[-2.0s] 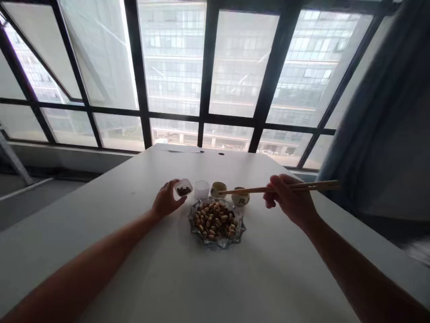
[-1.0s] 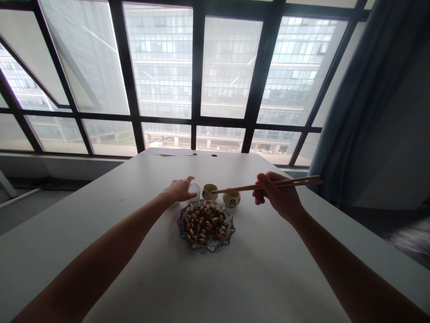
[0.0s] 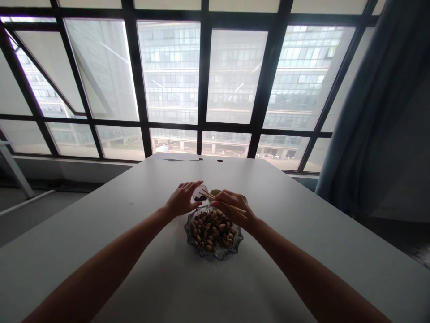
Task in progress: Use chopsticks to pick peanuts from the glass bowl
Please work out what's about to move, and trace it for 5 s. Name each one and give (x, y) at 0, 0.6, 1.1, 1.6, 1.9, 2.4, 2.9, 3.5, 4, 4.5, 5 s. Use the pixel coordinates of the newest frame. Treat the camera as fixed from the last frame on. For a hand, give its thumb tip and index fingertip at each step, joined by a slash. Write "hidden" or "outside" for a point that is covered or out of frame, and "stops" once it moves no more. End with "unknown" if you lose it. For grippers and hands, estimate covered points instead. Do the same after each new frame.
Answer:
wooden chopsticks: (266, 201) (255, 209) (257, 213) (252, 213) (254, 212) (261, 207) (262, 206) (263, 205) (264, 203) (265, 200) (225, 195)
left hand: (201, 202)/(203, 183) (203, 199)/(199, 186) (195, 203)/(190, 208) (197, 216)/(199, 208) (197, 217)/(200, 207) (197, 215)/(199, 205) (191, 202)/(192, 197) (183, 202)/(175, 189) (182, 203)/(176, 189) (180, 204)/(179, 187) (184, 206)/(181, 189)

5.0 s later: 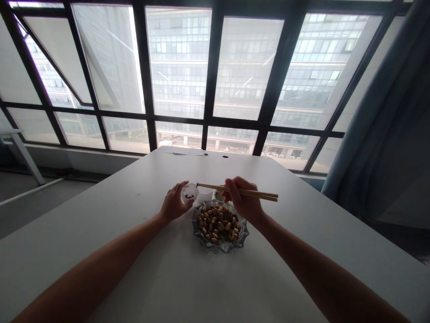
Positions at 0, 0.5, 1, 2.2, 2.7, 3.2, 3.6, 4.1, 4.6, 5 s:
wooden chopsticks: (237, 191) (258, 194) (252, 209) (263, 211) (266, 206) (269, 202) (264, 205) (262, 206) (265, 204) (263, 207)
right hand: (225, 181)/(227, 194) (248, 180)/(244, 197) (241, 201)/(242, 213) (248, 202)/(253, 215) (253, 195)/(255, 210) (258, 187)/(259, 202) (254, 192)/(255, 205) (250, 195)/(255, 211) (253, 193)/(256, 209) (248, 196)/(252, 211)

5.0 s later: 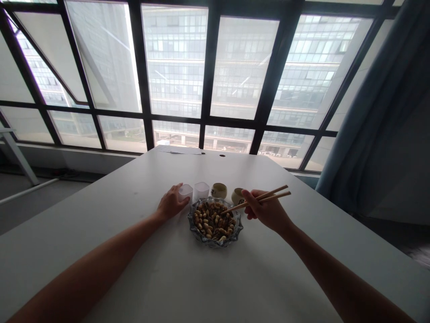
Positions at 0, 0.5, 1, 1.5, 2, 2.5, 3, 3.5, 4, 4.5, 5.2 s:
wooden chopsticks: (255, 202) (259, 199) (259, 196) (261, 196) (263, 204) (239, 195) (248, 198) (253, 225) (257, 224) (245, 240) (244, 237)
right hand: (242, 191)/(246, 206) (246, 188)/(249, 202) (250, 182)/(252, 197) (252, 181)/(253, 197) (244, 201)/(254, 211) (224, 186)/(226, 199) (240, 184)/(236, 200) (239, 214)/(241, 228) (252, 210)/(245, 221) (231, 228)/(235, 243) (235, 228)/(232, 236)

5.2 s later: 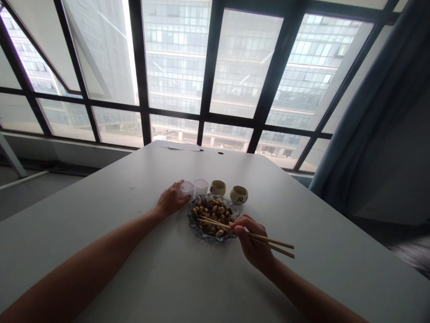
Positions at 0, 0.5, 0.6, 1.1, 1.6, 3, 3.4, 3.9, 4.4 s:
wooden chopsticks: (246, 234) (242, 235) (246, 228) (257, 215) (260, 251) (265, 215) (267, 216) (267, 214) (264, 233)
left hand: (189, 195)/(184, 180) (189, 195)/(184, 180) (189, 195)/(184, 180) (189, 195)/(184, 180) (188, 196)/(184, 180) (181, 194)/(185, 177) (184, 192)/(179, 175) (204, 188)/(199, 175) (203, 189)/(208, 171)
right hand: (237, 225)/(233, 233) (231, 225)/(230, 234) (238, 217)/(234, 227) (256, 203)/(246, 211) (239, 252)/(242, 242) (264, 202)/(254, 210) (264, 202)/(254, 210) (267, 200)/(254, 209) (250, 223)/(247, 229)

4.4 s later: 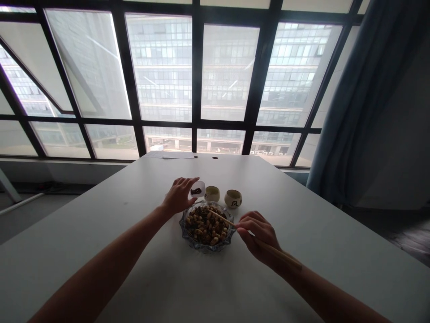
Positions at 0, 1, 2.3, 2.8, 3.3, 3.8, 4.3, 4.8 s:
wooden chopsticks: (252, 237) (248, 206) (249, 224) (247, 221) stops
small translucent plastic cup: (198, 189) (193, 194) stops
left hand: (195, 197)/(198, 179) (195, 197)/(192, 183) (179, 203)/(172, 189) stops
right hand: (238, 229)/(236, 234) (238, 189)/(240, 212) (236, 212)/(235, 225) (238, 209)/(236, 220) (245, 205)/(243, 217) (246, 205)/(243, 216) stops

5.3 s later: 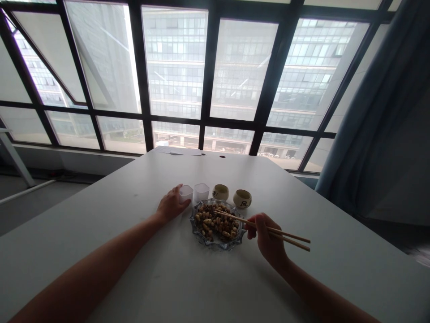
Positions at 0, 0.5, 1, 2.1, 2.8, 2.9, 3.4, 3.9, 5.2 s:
wooden chopsticks: (262, 228) (261, 232) (257, 236) (259, 228) (265, 227) (263, 230) (266, 227) (258, 243) (267, 221)
right hand: (257, 214)/(249, 224) (247, 220)/(247, 232) (241, 226)/(244, 236) (245, 218)/(247, 229) (254, 212)/(251, 230) (253, 213)/(250, 231) (250, 215)/(252, 231) (238, 227)/(247, 246) (253, 207)/(253, 225)

